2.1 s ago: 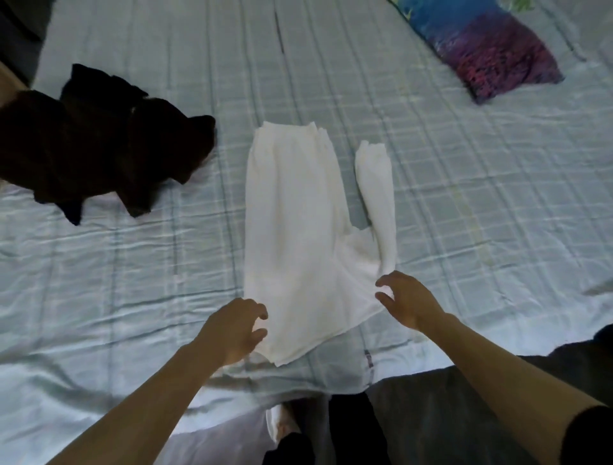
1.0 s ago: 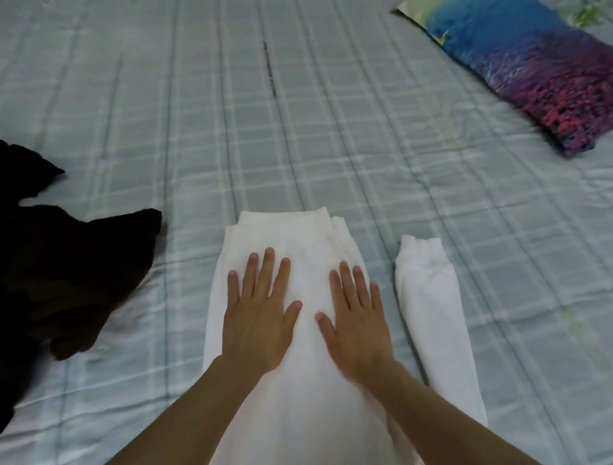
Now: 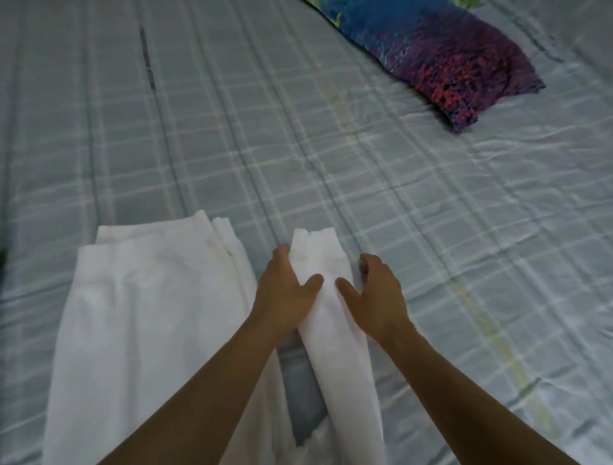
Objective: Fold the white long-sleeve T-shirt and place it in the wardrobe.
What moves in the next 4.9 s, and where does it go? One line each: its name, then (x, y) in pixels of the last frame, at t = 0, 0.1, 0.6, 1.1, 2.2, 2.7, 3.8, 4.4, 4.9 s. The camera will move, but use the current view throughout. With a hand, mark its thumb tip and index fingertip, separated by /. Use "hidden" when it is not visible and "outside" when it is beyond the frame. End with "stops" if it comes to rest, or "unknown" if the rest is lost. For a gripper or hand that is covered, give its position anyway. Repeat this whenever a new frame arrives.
white long-sleeve T-shirt: (182, 350) (179, 347) (217, 327) (263, 342) (153, 421) (151, 395) outside outside outside
left hand: (321, 272)/(295, 247) (317, 264)/(301, 254) (402, 247)/(396, 227) (484, 291)/(470, 276) (63, 283)/(78, 292) (158, 358)/(142, 310) outside outside outside
right hand: (337, 280)/(360, 258) (334, 271)/(356, 260) (432, 253)/(437, 252) (477, 298)/(473, 311) (115, 300)/(144, 258) (171, 375)/(186, 319) outside outside outside

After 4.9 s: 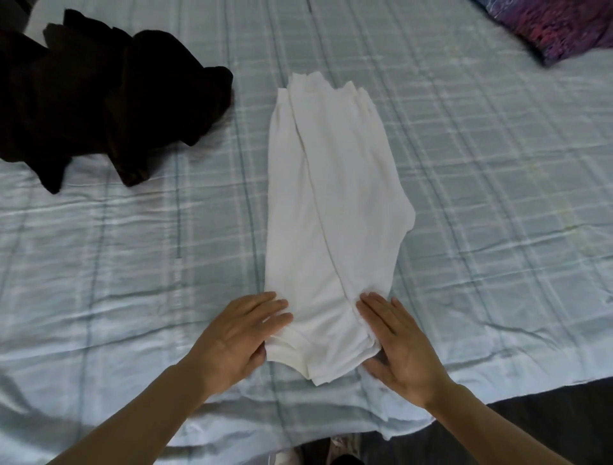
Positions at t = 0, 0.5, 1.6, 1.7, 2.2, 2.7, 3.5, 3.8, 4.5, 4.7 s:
white long-sleeve T-shirt: (330, 235) (340, 205) (337, 135) (335, 128) (326, 140) (327, 142) (329, 137) (329, 136) (330, 147) (337, 186)
left hand: (263, 352)/(288, 320) (286, 273)/(288, 275) (297, 109)/(294, 97) (296, 101)/(292, 91) (285, 105)/(272, 96) (317, 118)/(307, 96) (318, 157)/(311, 135) (326, 193)/(321, 158) (290, 213)/(309, 189) (296, 262)/(319, 233)
right hand: (357, 354)/(361, 304) (377, 290)/(373, 274) (381, 93)/(392, 119) (378, 84)/(391, 107) (355, 100)/(360, 91) (334, 123)/(338, 101) (342, 161)/(347, 134) (353, 196)/(355, 156) (383, 201)/(364, 177) (393, 250)/(375, 222)

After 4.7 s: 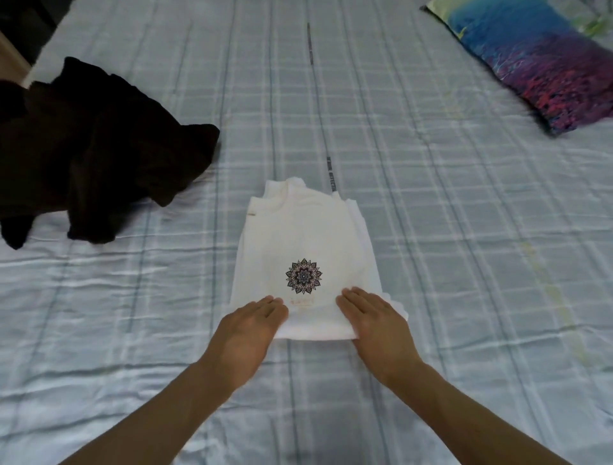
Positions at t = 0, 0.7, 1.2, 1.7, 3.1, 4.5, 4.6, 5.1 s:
white long-sleeve T-shirt: (306, 267) (310, 278) (306, 256) (308, 254) (311, 248) (313, 244) (316, 244) (153, 197)
left hand: (251, 351)/(279, 322) (248, 297)/(265, 277) (265, 237)/(272, 221) (292, 261)/(293, 232) (287, 271)/(308, 232) (250, 284)/(278, 255) (250, 282)/(279, 247) outside
right hand: (361, 345)/(344, 311) (356, 279)/(352, 269) (342, 225)/(337, 209) (308, 275)/(322, 227) (317, 287)/(326, 239) (356, 290)/(343, 245) (359, 292)/(348, 243) (373, 349)/(290, 180)

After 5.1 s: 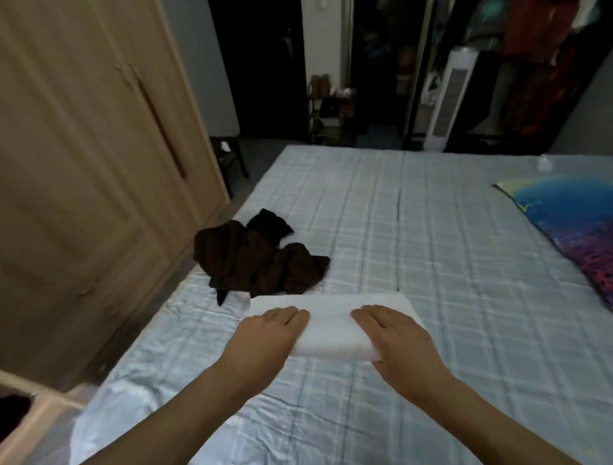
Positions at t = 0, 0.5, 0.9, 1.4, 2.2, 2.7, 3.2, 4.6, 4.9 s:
white long-sleeve T-shirt: (331, 324) (160, 325) outside outside outside outside outside outside outside
left hand: (273, 367)/(298, 330) outside/(34, 383) outside outside outside outside outside outside outside
right hand: (377, 382)/(361, 326) (210, 383)/(155, 332) outside outside outside outside outside outside outside

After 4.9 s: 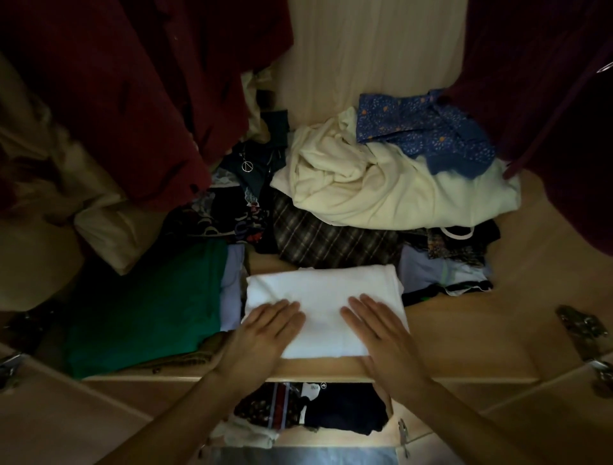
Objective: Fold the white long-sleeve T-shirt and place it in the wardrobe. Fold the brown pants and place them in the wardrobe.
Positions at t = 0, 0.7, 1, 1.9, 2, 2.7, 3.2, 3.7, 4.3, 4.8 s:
white long-sleeve T-shirt: (325, 312) (325, 309) (355, 302) (355, 302) (355, 302) hidden hidden hidden hidden hidden
left hand: (279, 340)/(298, 316) (312, 326)/(308, 290) (314, 338)/(306, 291) unknown
right hand: (367, 342)/(345, 310) (341, 317)/(348, 286) (356, 320)/(365, 286) unknown

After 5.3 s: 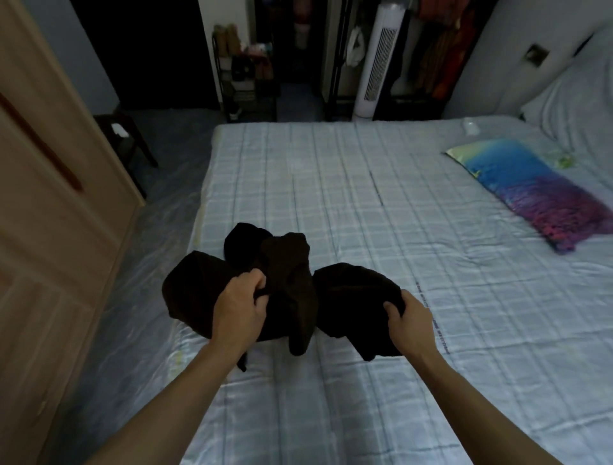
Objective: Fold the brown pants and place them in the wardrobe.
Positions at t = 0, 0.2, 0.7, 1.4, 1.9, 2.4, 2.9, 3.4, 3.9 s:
brown pants: (292, 297) (304, 304) (379, 371) (457, 420) (402, 349) (336, 367) (336, 367) (336, 367) (341, 363)
left hand: (261, 297)/(261, 295) (285, 301)/(283, 305) outside unknown
right hand: (392, 303)/(388, 299) (425, 317)/(414, 310) outside unknown

